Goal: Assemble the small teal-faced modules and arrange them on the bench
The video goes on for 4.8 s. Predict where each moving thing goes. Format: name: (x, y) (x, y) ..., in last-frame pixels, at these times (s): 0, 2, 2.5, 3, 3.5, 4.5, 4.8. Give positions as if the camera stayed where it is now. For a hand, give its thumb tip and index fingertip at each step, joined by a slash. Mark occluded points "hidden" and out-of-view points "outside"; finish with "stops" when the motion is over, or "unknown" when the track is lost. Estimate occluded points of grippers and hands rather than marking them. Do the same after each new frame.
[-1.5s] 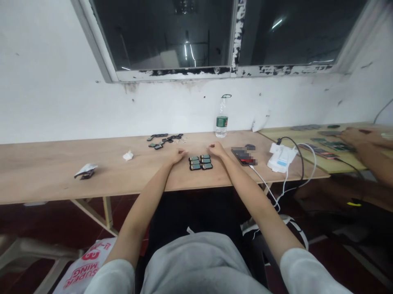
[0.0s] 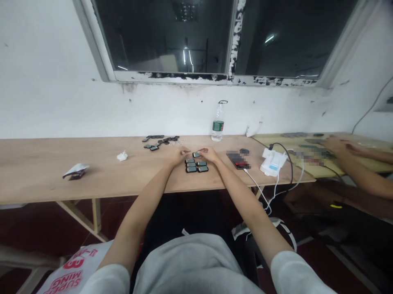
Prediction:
small teal-faced black module: (190, 161) (190, 161) (188, 161) (193, 154) (193, 153) (193, 158) (190, 160)
right hand: (196, 152)/(198, 152) (202, 156)/(200, 156) (191, 161)/(192, 160) (192, 152)/(194, 151) (192, 151)/(196, 150) (192, 155)/(193, 155) (193, 155)/(192, 156)

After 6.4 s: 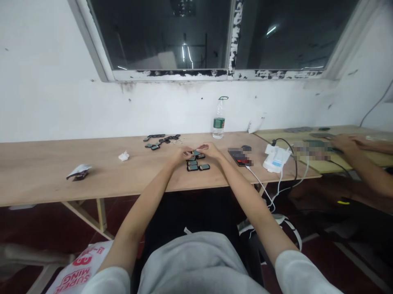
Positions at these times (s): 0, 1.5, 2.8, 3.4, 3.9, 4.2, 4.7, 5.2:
small teal-faced black module: (196, 153) (198, 151) (202, 159) (201, 159) hidden hidden hidden hidden
small teal-faced black module: (204, 167) (204, 167) (204, 167) (204, 168) (199, 170) (198, 170) stops
left hand: (193, 155)/(195, 151) (195, 155)/(195, 153) (181, 159)/(180, 155) (194, 158)/(193, 157) (195, 173)/(200, 170) (193, 173)/(198, 171) stops
right hand: (196, 151)/(198, 149) (197, 149)/(199, 149) (202, 158)/(204, 158) (204, 169)/(207, 165) (199, 169)/(199, 167) (197, 169)/(198, 166) stops

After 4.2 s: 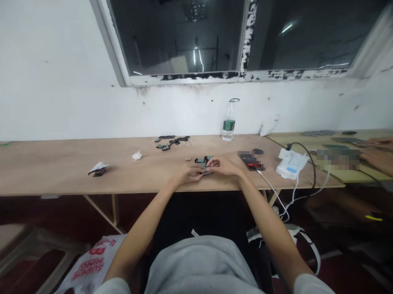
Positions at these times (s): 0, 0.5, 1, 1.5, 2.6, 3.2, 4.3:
left hand: (203, 174)/(207, 173) (200, 174)/(206, 171) (200, 173)/(205, 171) (200, 173)/(204, 170) (192, 162)/(193, 159) (189, 165)/(189, 166) (199, 175)/(199, 175)

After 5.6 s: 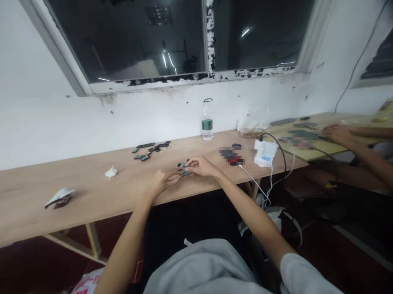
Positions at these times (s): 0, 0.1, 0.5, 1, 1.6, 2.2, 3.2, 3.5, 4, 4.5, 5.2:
left hand: (181, 177)/(183, 174) (181, 177)/(183, 174) (177, 175)/(178, 175) (158, 177)/(157, 179) (166, 177)/(166, 171) (165, 177)/(169, 172) (171, 176)/(170, 169) (180, 174)/(182, 172) stops

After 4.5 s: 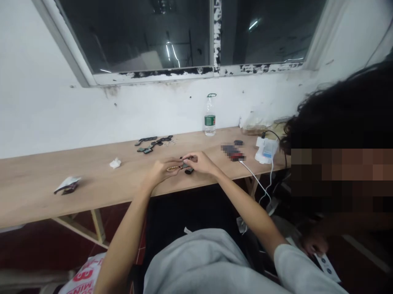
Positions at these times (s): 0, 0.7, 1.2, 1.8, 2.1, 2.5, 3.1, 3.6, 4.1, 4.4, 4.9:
left hand: (180, 169)/(183, 166) (181, 168)/(182, 166) (165, 166)/(163, 168) (165, 164)/(164, 167) (161, 165)/(159, 170) (163, 168)/(161, 170) (166, 167)/(166, 162) (166, 168)/(166, 167) (167, 169)/(168, 168) (168, 169)/(167, 168) (166, 166)/(165, 165)
right hand: (183, 161)/(180, 161) (184, 161)/(181, 161) (185, 159)/(185, 159) (200, 156)/(199, 157) (212, 160)/(211, 162) (211, 160)/(210, 162) (204, 160)/(204, 162) (202, 165)/(204, 161) (203, 162)/(201, 163) (201, 165)/(201, 164) (201, 166)/(201, 161)

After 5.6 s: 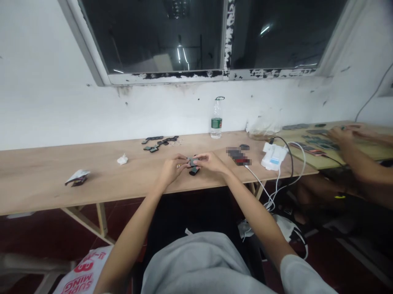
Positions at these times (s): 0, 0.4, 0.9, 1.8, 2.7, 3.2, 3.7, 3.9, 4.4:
small teal-faced black module: (192, 163) (193, 164) (208, 165) hidden hidden hidden hidden hidden hidden
small teal-faced black module: (194, 171) (194, 171) (194, 171) (194, 171) (195, 175) (195, 166) (194, 164) (193, 167) (194, 172)
left hand: (190, 164)/(190, 164) (192, 168)/(186, 164) (179, 167)/(176, 163) (177, 169)/(176, 164) (192, 177)/(193, 174) (192, 169)/(192, 167) (193, 165)/(190, 164) (193, 170)/(189, 164) (194, 176)/(194, 170)
right hand: (192, 163)/(191, 160) (193, 166)/(190, 162) (210, 162)/(211, 162) (198, 171)/(195, 170) (196, 177)/(199, 175) (194, 165)/(195, 164) (192, 162)/(193, 163) (192, 165)/(192, 165) (194, 166)/(194, 169)

